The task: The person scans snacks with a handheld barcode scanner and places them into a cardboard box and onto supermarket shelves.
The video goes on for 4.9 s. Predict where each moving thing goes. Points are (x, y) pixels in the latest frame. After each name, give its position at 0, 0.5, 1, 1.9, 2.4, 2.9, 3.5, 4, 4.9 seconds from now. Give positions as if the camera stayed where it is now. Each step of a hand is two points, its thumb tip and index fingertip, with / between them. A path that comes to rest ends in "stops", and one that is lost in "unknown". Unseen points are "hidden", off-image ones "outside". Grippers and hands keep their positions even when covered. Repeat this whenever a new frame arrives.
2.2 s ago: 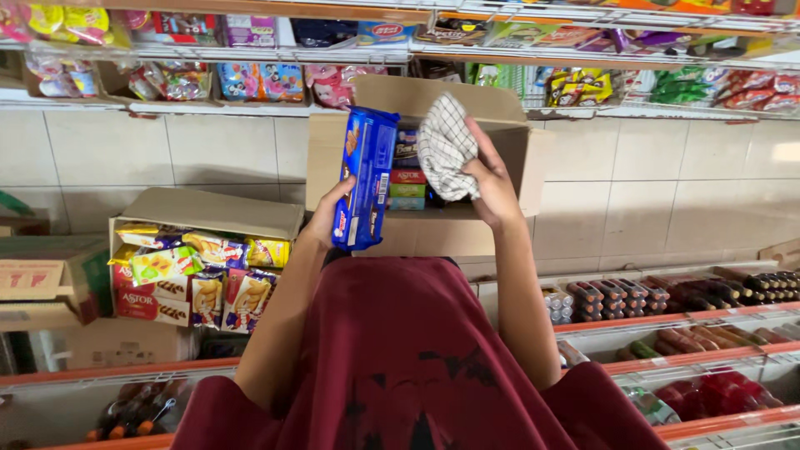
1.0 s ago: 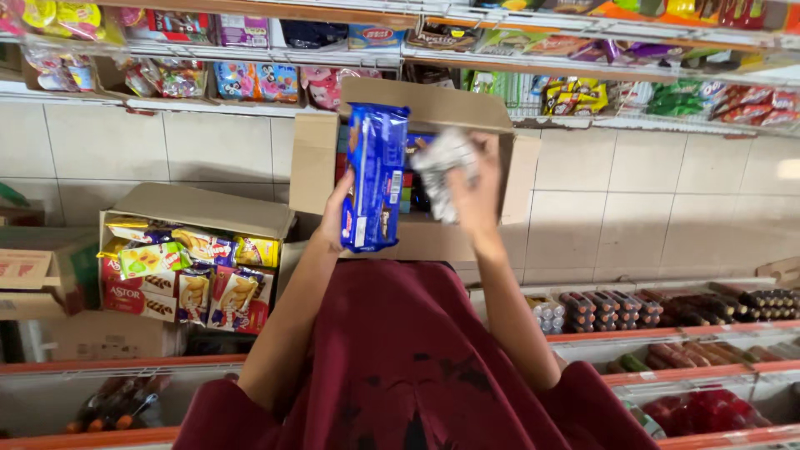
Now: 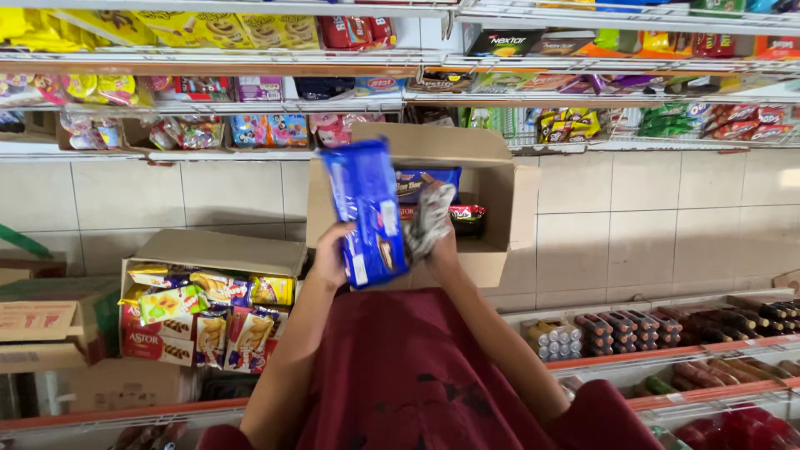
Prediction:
blue Bon Bon biscuit pack: (366, 212) (365, 230) (355, 219) (365, 225) (356, 226) (379, 237) (358, 35) outside outside
checkered cloth: (430, 217) (402, 236) (413, 182) (380, 173) stops
black handheld barcode scanner: (466, 226) (466, 226) (466, 226) (422, 221) (405, 238) (426, 253) (440, 43) outside (440, 85)
left hand: (352, 221)/(375, 214) (344, 201)/(355, 193) (341, 206)/(357, 207) (369, 229)/(355, 205) (362, 230)/(345, 202) (372, 257)/(368, 230) (311, 64)/(307, 46) outside outside
right hand: (432, 209)/(422, 203) (410, 234)/(394, 230) (410, 193)/(410, 196) (427, 243)/(432, 214) (425, 264)/(415, 241) (434, 217)/(418, 230) (402, 88)/(397, 64) outside (410, 123)/(411, 116)

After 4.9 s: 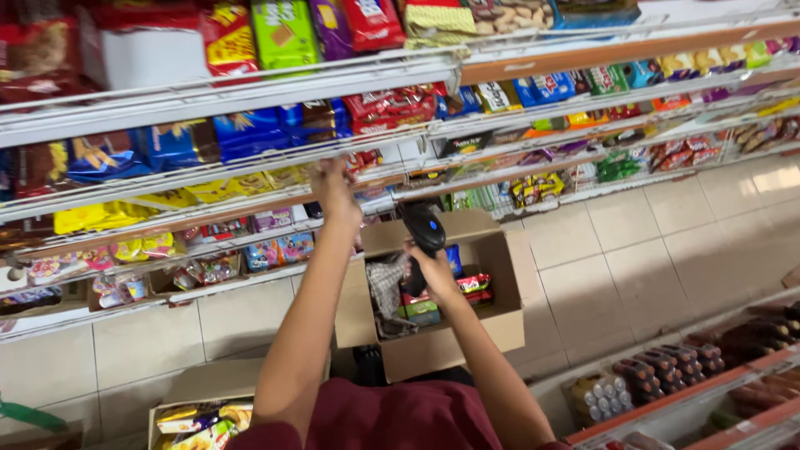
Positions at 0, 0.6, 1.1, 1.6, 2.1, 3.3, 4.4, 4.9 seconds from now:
blue Bon Bon biscuit pack: (450, 260) (450, 260) (450, 260) (425, 222) (414, 223) (377, 287) (260, 312) (301, 313)
checkered cloth: (389, 294) (389, 294) (389, 294) (389, 294) (389, 294) (389, 294) (398, 280) (363, 280)
black handheld barcode scanner: (422, 240) (446, 320) (442, 289) (451, 289) stops
left hand: (346, 160)/(335, 169) (426, 298)/(422, 289) (431, 309)/(427, 293) (441, 312)/(436, 300) (440, 310)/(435, 301) (445, 313)/(428, 279) (353, 309)/(350, 294) (370, 295)/(374, 283)
right hand: (412, 249)/(412, 243) (452, 330)/(447, 316) (447, 307)/(445, 296) (437, 262)/(453, 244) (447, 257)/(453, 248) (460, 282)/(459, 275) (412, 275)/(417, 262) (380, 308)/(368, 289)

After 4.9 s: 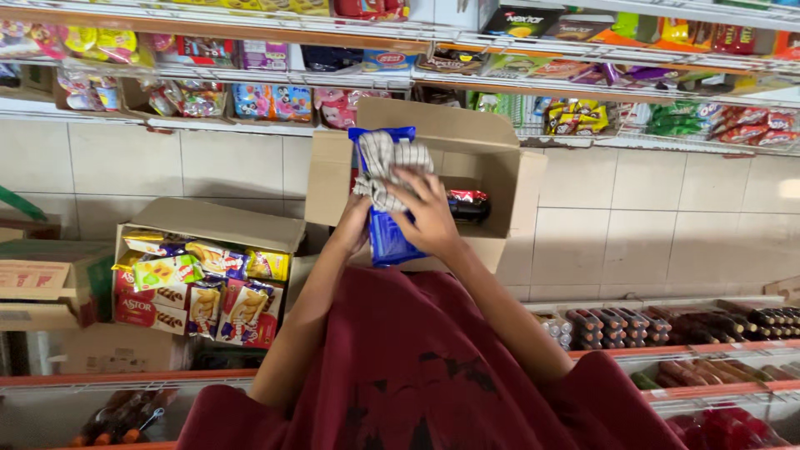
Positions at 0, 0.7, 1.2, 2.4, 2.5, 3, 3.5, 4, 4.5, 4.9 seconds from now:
blue Bon Bon biscuit pack: (389, 200) (394, 188) (403, 204) (392, 192) (391, 200) (401, 194) (434, 199) (394, 196) (377, 193) (370, 198)
checkered cloth: (391, 169) (391, 185) (456, 221) (408, 204) (427, 176) (456, 171) (452, 185) stops
black handheld barcode scanner: (469, 210) (469, 210) (469, 210) (469, 210) (469, 210) (469, 210) (469, 210) (436, 212) (425, 193) (430, 198)
left hand: (375, 193)/(379, 178) (357, 176)/(388, 173) (380, 177)/(408, 189) (363, 186)/(398, 179) (368, 188)/(400, 183) (396, 194)/(397, 176) (418, 214)/(414, 198) (391, 224)/(381, 204) (378, 216)/(366, 202) (373, 225)/(356, 201)
right hand: (395, 210)/(385, 183) (391, 218)/(391, 199) (476, 204)/(452, 198) (413, 223)/(408, 200) (427, 198)/(429, 177) (471, 186)/(458, 181) (441, 212)/(436, 196) (444, 227)/(444, 199) (431, 218)/(429, 203) (409, 210)/(408, 203)

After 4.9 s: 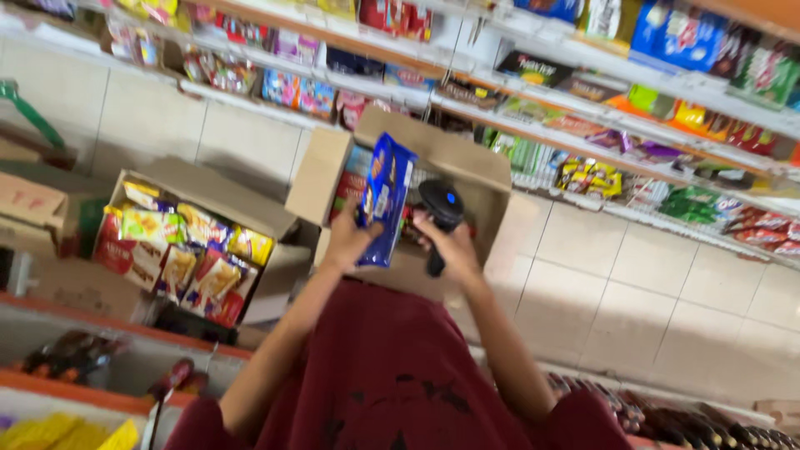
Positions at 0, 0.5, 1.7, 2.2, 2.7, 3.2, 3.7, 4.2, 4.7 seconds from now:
blue Bon Bon biscuit pack: (385, 200) (377, 195) (344, 154) (374, 99) (376, 50) outside outside outside hidden
black handheld barcode scanner: (440, 215) (402, 227) (440, 153) (438, 185) (455, 151) (454, 7) (444, 159) (494, 278) (481, 270)
left hand: (380, 227)/(370, 200) (388, 258)/(366, 209) (284, 171)/(310, 137) (224, 68)/(303, 51) (361, 46)/outside outside outside (414, 174)/(413, 149) (418, 255)/(421, 238)
right hand: (418, 221)/(419, 215) (379, 232)/(382, 211) (427, 152)/(436, 139) (426, 156)/(424, 150) (429, 131)/(442, 133) (434, 0)/(459, 12) (430, 151)/(443, 150) (472, 275)/(477, 270) (480, 281)/(483, 265)

